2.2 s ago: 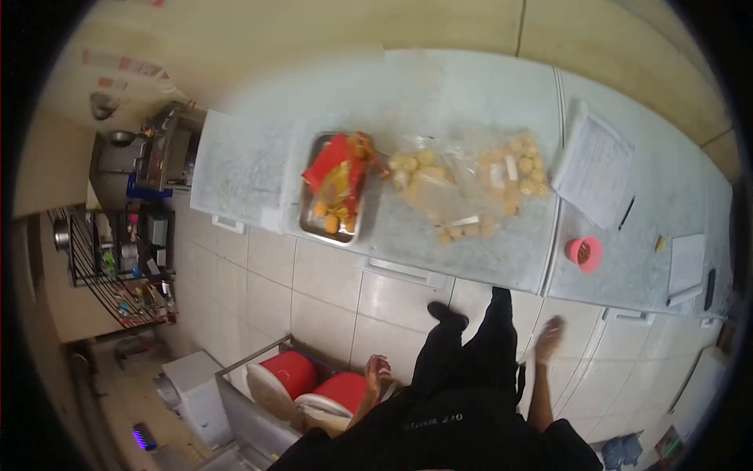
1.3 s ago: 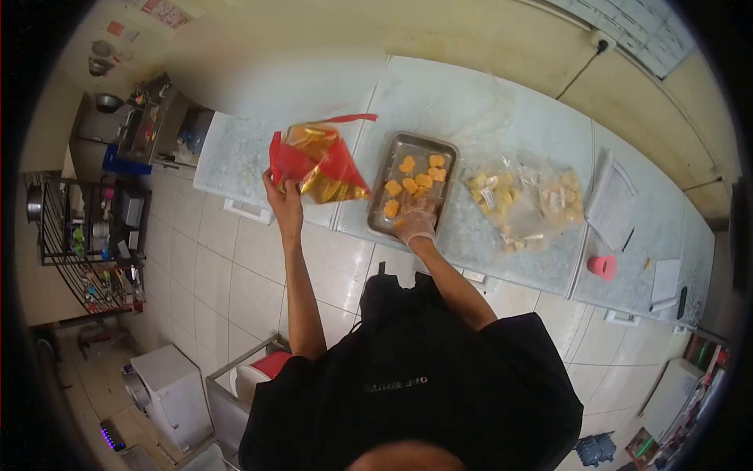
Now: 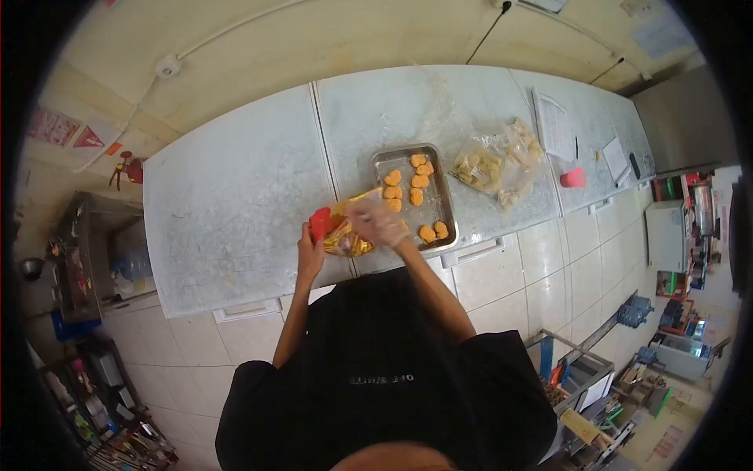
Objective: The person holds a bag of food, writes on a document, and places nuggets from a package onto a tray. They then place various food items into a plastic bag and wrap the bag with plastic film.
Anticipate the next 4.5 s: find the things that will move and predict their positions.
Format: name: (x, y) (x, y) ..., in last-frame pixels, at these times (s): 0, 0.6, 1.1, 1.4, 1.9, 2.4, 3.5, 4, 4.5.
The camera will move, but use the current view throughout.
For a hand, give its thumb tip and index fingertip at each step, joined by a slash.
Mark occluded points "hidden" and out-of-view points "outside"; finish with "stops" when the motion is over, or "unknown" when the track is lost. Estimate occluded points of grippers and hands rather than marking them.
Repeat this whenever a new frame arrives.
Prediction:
red and gold nugget package: (346, 230) (352, 232) (338, 229) (352, 228) (354, 226) (340, 200) (353, 225) (355, 229) (364, 223)
bunch of orange nuggets: (421, 165) (421, 165) (421, 165) (421, 165) (421, 165) (421, 165) (421, 165) (400, 186) hidden
left hand: (323, 232)/(316, 222) (330, 213)/(326, 212) (327, 214)/(322, 214) (323, 219)/(320, 223) (328, 216)/(325, 220) (329, 220)/(330, 221) (331, 231)/(332, 229) stops
right hand: (354, 216)/(359, 204) (390, 193)/(388, 186) (339, 236)/(336, 222) (403, 213)/(411, 191) (399, 219)/(399, 209) (338, 208)/(343, 201) (370, 209)/(369, 200) (398, 192)/(395, 185) (372, 241)/(376, 223)

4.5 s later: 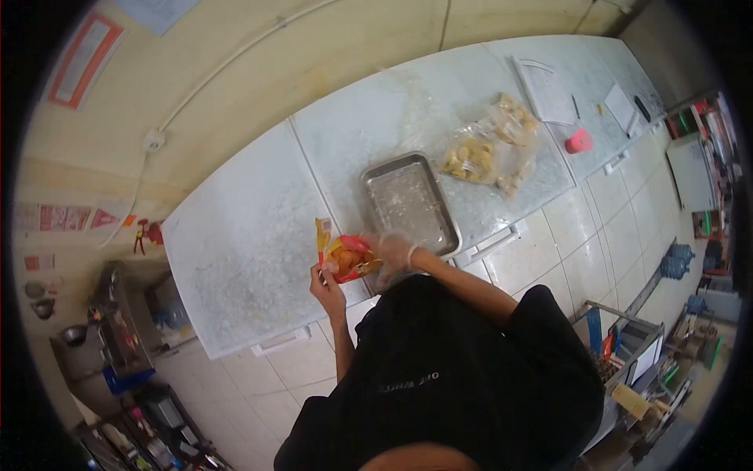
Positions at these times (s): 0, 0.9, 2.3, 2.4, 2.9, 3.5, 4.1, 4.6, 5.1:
red and gold nugget package: (347, 256) (446, 196) (393, 155) stops
clear bag of yellow food chunks: (469, 158) (469, 158) (469, 158) (470, 159) (470, 155) (401, 183) (411, 185) (424, 169) (424, 169)
clear bag of a few pale food pieces: (514, 174) (514, 174) (514, 174) (514, 174) (514, 174) (514, 174) (507, 161) (398, 199) (421, 206)
left hand: (325, 264)/(328, 262) (444, 208)/(413, 176) (471, 148)/(467, 115) (475, 134)/(463, 111) (456, 148)/(455, 148) (375, 179)/(373, 176) (409, 200)/(378, 179) (382, 194)/(379, 185) (405, 227)/(380, 214)
right hand: (371, 263)/(372, 245) (467, 182)/(468, 191) (497, 166)/(502, 145) (495, 166)/(497, 151) (507, 153)/(509, 151) (450, 179)/(449, 161) (509, 162)/(511, 157) (405, 205)/(403, 201) (485, 146)/(497, 137)

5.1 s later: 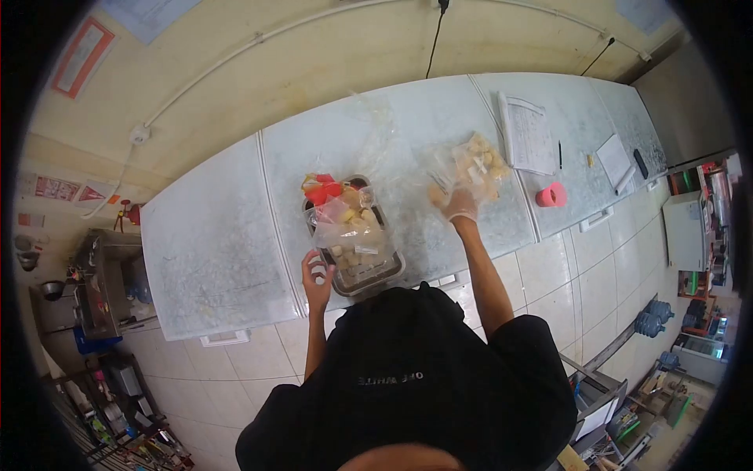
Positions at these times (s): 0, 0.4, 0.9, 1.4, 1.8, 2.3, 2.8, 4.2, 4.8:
clear bag of tan food slices: (471, 174) (464, 180) (462, 176) (472, 180) (487, 214) (439, 241) (359, 266) (345, 268) (345, 268)
clear bag with a single food piece: (437, 195) (437, 195) (437, 195) (437, 195) (437, 195) (437, 195) (437, 195) (373, 251) (369, 243)
left hand: (332, 263)/(312, 246) (337, 240)/(331, 231) (351, 256)/(349, 266) (436, 178)/(416, 157) (449, 213)/(441, 184) (366, 254)/(368, 223) (345, 232)/(342, 224) (320, 248)/(292, 239) (318, 249)/(313, 237)
right hand: (434, 192)/(450, 183) (436, 209)/(442, 205) (481, 175)/(480, 182) (506, 169)/(508, 170) (521, 178)/(515, 186) (458, 209)/(451, 211) (361, 239)/(359, 232) (397, 247)/(394, 237) (382, 255)/(377, 247)

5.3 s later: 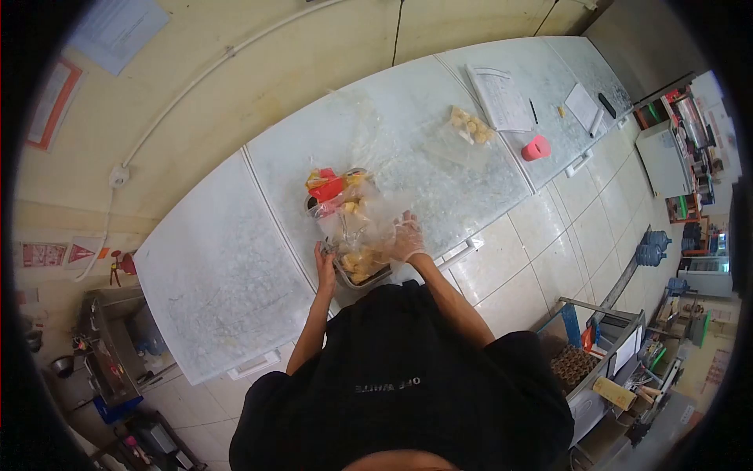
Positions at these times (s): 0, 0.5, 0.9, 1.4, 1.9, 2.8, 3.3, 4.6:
red and gold nugget package: (327, 186) (327, 186) (327, 186) (327, 186) (327, 188) (336, 228) (344, 239) (326, 230)
clear bag with a single food piece: (379, 230) (382, 222) (379, 213) hidden hidden hidden hidden hidden
clear bag of round food balls: (467, 128) (467, 128) (467, 128) (467, 128) (439, 142) (338, 199) (334, 213) (334, 213)
left hand: (332, 251)/(322, 238) (332, 251)/(322, 242) (382, 216)/(367, 195) (393, 234)/(389, 221) (362, 188)/(340, 171) (323, 198)/(321, 191) (331, 227)/(328, 215) (321, 223)/(316, 209)
right hand: (379, 237)/(389, 220) (380, 235)/(390, 227) (381, 234)/(381, 226) (455, 157)/(461, 126) (453, 126)/(451, 119) (333, 213)/(322, 205) (342, 216)/(330, 204) (359, 222)/(355, 209)

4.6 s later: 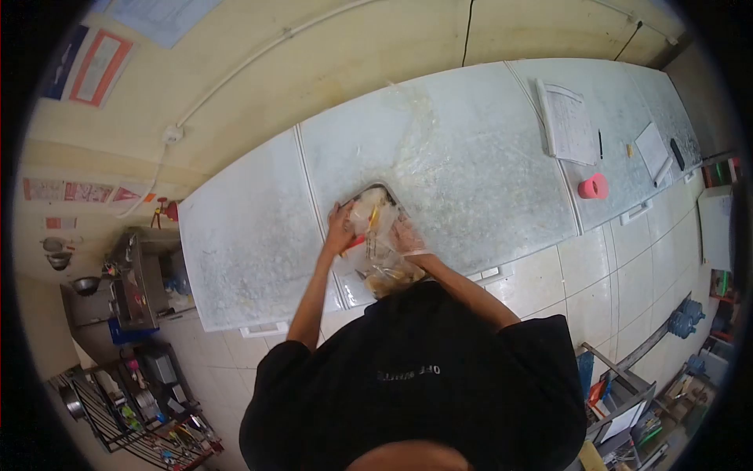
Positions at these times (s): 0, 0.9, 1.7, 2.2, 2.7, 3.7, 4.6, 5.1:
loose sheet of clear plastic film: (415, 130) (415, 130) (415, 130) (463, 117) (405, 144) (578, 349) (663, 348) (682, 384)
left hand: (355, 217)/(353, 202) (367, 187)/(366, 172) (421, 214)/(415, 192) (377, 274)/(379, 264) (421, 273)/(426, 267) (577, 350)/(581, 339) (663, 342)/(661, 340) (677, 389)/(682, 387)
right hand: (390, 225)/(390, 211) (385, 224)/(384, 215) (408, 175)/(415, 135) (455, 118)/(460, 111) (409, 151)/(410, 151) (567, 357)/(579, 349) (665, 358)/(665, 355) (673, 395)/(666, 399)

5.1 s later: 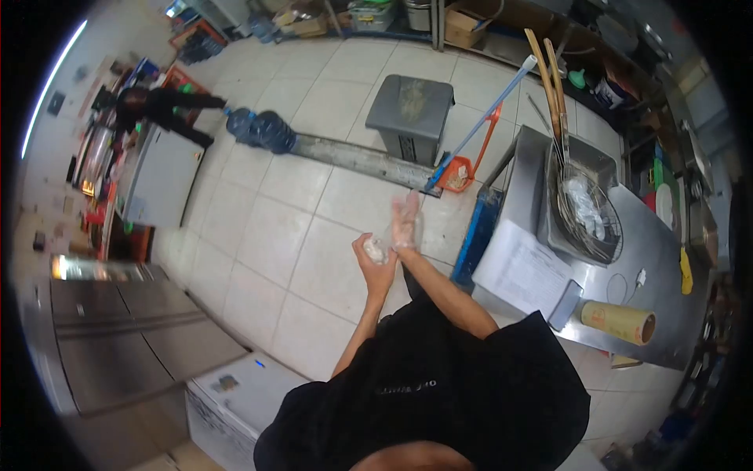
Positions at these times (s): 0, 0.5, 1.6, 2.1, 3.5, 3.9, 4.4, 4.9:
loose sheet of clear plastic film: (375, 250) (288, 126) (363, 49) (402, 50) hidden hidden hidden hidden
left hand: (395, 245)/(376, 231) (296, 149)/(291, 146) (356, 58)/(362, 56) (398, 62)/(402, 59) (358, 110)/(360, 111) (327, 161)/(341, 175) (553, 335)/(585, 326) (634, 342)/(651, 339)
right hand: (395, 201)/(412, 191) (290, 126)/(290, 116) (397, 81)/(402, 83) (393, 74)/(396, 77) (276, 145)/(273, 147) (310, 234)/(310, 239) (298, 275)/(298, 273) (386, 396)/(381, 394)

